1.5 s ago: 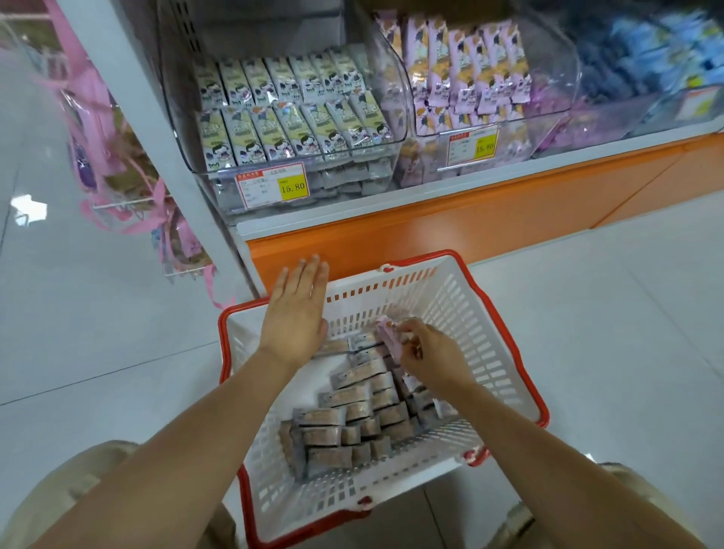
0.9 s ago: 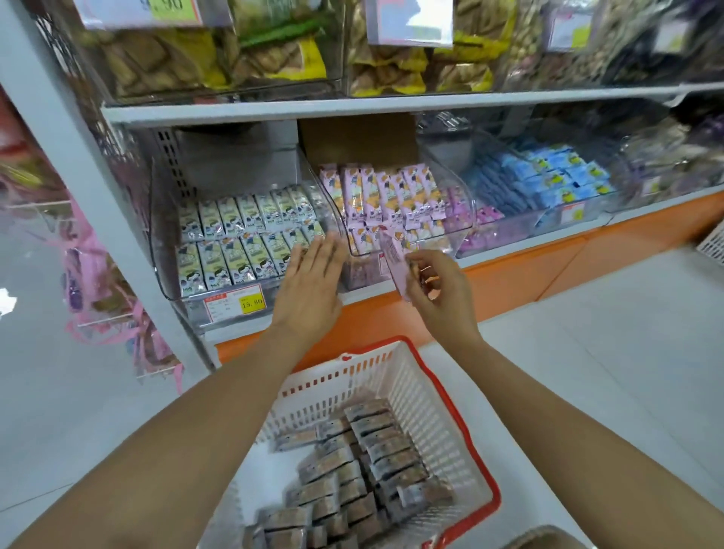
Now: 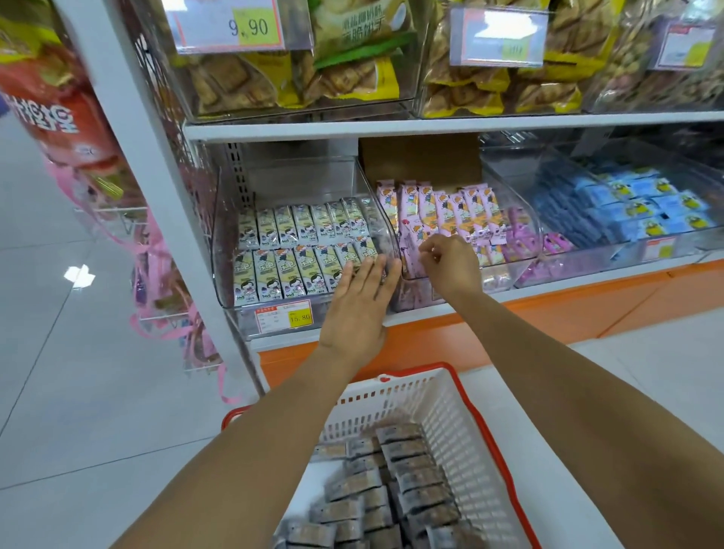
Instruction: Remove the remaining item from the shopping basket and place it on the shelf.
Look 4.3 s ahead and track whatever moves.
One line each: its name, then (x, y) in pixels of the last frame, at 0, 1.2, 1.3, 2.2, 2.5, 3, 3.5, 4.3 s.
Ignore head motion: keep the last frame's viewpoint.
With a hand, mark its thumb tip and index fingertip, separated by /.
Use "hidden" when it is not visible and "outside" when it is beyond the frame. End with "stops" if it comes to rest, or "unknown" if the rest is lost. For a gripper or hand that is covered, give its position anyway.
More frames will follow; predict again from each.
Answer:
green and white snack packet: hidden (405, 466) (405, 466) (367, 397) (364, 336) (365, 253) (357, 259) (360, 209)
left hand: (380, 313)/(395, 252) (315, 434)/(316, 377) (314, 435)/(318, 380) (296, 401)/(303, 346) (274, 359)/(283, 297) (275, 336)/(280, 283) (300, 317)/(294, 269) (305, 318)/(298, 280)
right hand: (428, 253)/(422, 251) (399, 478)/(400, 457) (407, 485)/(403, 459) (373, 400)/(371, 386) (373, 339)/(373, 326) (364, 262)/(368, 248) (352, 272)/(362, 264) (344, 218)/(355, 216)

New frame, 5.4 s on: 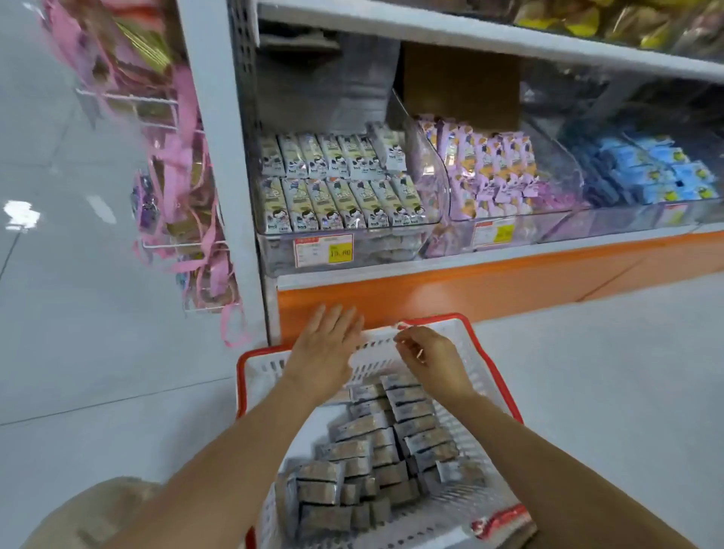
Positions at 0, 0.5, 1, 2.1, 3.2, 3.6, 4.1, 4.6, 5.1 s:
green and white snack packet: (406, 395) (406, 395) (403, 393) (422, 258) (375, 147) (376, 148) (374, 141) stops
left hand: (349, 360)/(361, 311) (332, 388)/(337, 339) (333, 383)/(337, 336) (340, 266)/(341, 210) (335, 254)/(326, 210) (342, 250)/(332, 203) (351, 359)/(367, 318) (336, 380)/(339, 330) (326, 381)/(334, 331)
right hand: (401, 343)/(395, 338) (402, 414)/(400, 397) (408, 421)/(400, 398) (461, 263)/(463, 257) (365, 163)/(379, 148) (377, 169)/(381, 154) (417, 305)/(409, 299) (403, 393)/(404, 374) (404, 409)/(399, 382)

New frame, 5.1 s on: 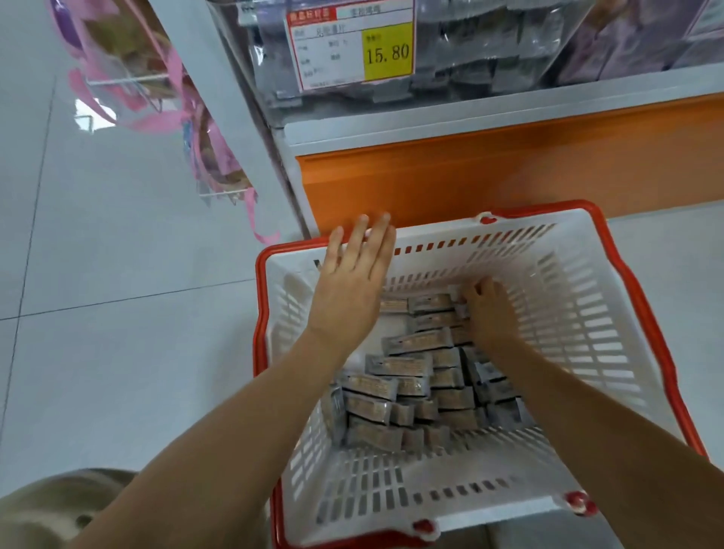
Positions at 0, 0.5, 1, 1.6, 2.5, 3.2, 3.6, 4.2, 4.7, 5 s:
green and white snack packet: (465, 303) (473, 295) (489, 218) outside outside outside stops
left hand: (374, 288)/(385, 224) (377, 282)/(390, 219) (388, 237)/(402, 147) (359, 44)/outside (347, 87)/outside (425, 201)/(456, 114) (393, 274)/(398, 207) (392, 281)/(395, 219) (396, 278)/(396, 215) (397, 277)/(398, 214)
right hand: (476, 325)/(472, 293) (462, 302)/(460, 272) (519, 214)/(526, 180) outside outside (527, 90)/(511, 78) (506, 269)/(500, 257) (474, 307)/(469, 281) (467, 304)/(475, 290) (458, 291)/(468, 276)

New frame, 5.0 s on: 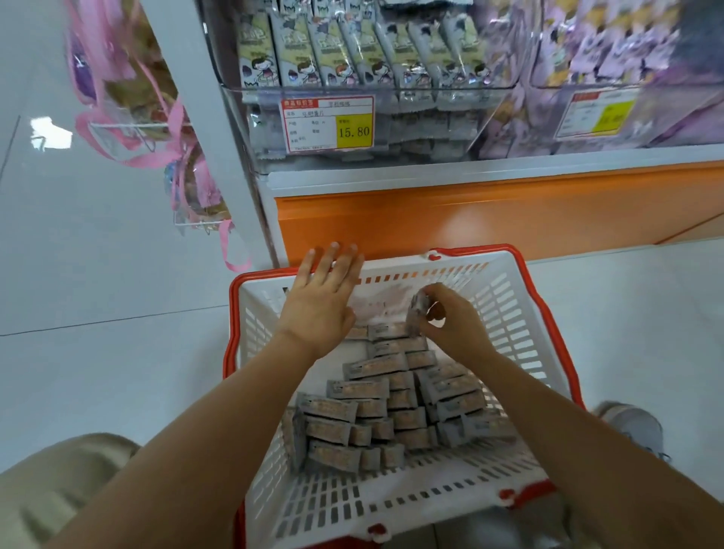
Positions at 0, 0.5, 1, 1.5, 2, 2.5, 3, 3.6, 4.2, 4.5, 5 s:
green and white snack packet: (419, 311) (456, 229) outside outside outside outside stops
green and white snack packet: (443, 372) (443, 372) (443, 372) (443, 372) (443, 372) (443, 372) (443, 372) (439, 371) (429, 379) (430, 349) (435, 148)
left hand: (358, 303)/(361, 248) (332, 248)/(346, 170) (303, 155)/(302, 39) (282, 161)/(300, 74) (276, 157)/(300, 80) (281, 157)/(296, 40) (382, 285)/(394, 228) (351, 301)/(363, 246) (347, 301)/(359, 246) (348, 305)/(362, 248) (310, 176)/(328, 84)
right hand: (412, 316)/(419, 304) (478, 248)/(495, 223) (446, 19)/outside outside outside (366, 7)/outside (465, 231)/(457, 221) (434, 364)/(432, 354) (431, 380)/(433, 361) (436, 340)/(437, 332) (479, 183)/(500, 141)

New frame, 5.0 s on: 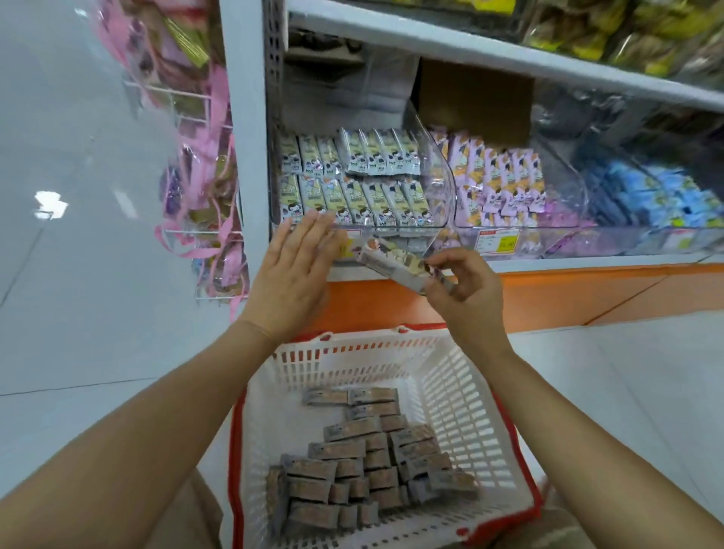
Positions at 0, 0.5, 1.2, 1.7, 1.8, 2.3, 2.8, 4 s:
green and white snack packet: (396, 263) (355, 189) (338, 173) (328, 151) stops
left hand: (318, 272)/(335, 223) (297, 265)/(308, 213) (295, 272)/(309, 213) (298, 268)/(308, 212) (298, 267)/(308, 211) (294, 275)/(310, 213) (339, 355)/(353, 313) (325, 372)/(334, 324)
right hand: (422, 283)/(429, 264) (365, 196)/(367, 187) (350, 185)/(355, 173) (327, 158)/(336, 156) (331, 159)/(338, 155) (358, 190)/(349, 182) (407, 320)/(403, 316) (403, 439)/(406, 424)

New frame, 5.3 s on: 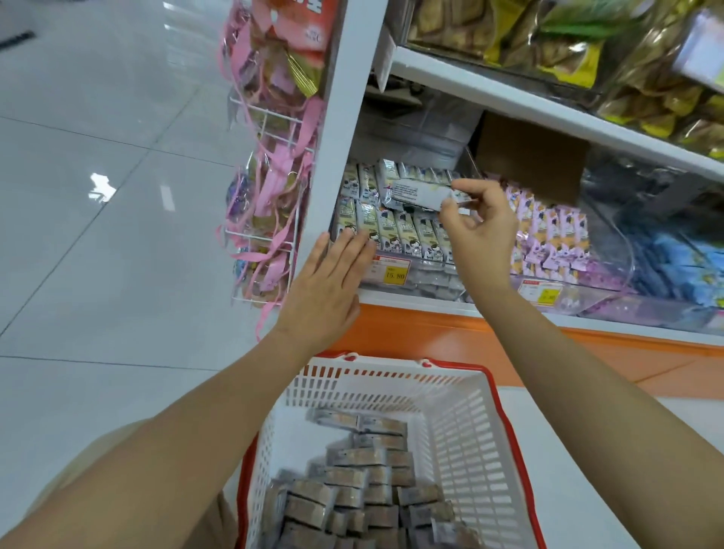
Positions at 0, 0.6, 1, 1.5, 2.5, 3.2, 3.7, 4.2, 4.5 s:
green and white snack packet: (425, 195) (377, 182) (374, 180) stops
green and white snack packet: (356, 456) (356, 456) (356, 456) (356, 456) (355, 457) (384, 397) (410, 359) (428, 343) (430, 339)
left hand: (354, 290)/(370, 237) (340, 292)/(368, 239) (338, 292)/(368, 243) (343, 357)/(374, 308) (326, 391)/(342, 347) (357, 384)/(360, 357) (395, 358)/(401, 343) (429, 336)/(416, 336) (426, 335)/(429, 327)
right hand: (449, 201)/(453, 188) (367, 193)/(378, 175) (368, 194)/(374, 177) (412, 276)/(404, 271) (367, 461)/(373, 447) (397, 413)/(401, 395) (430, 377)/(432, 358) (449, 336)/(453, 322) (452, 333)/(468, 313)

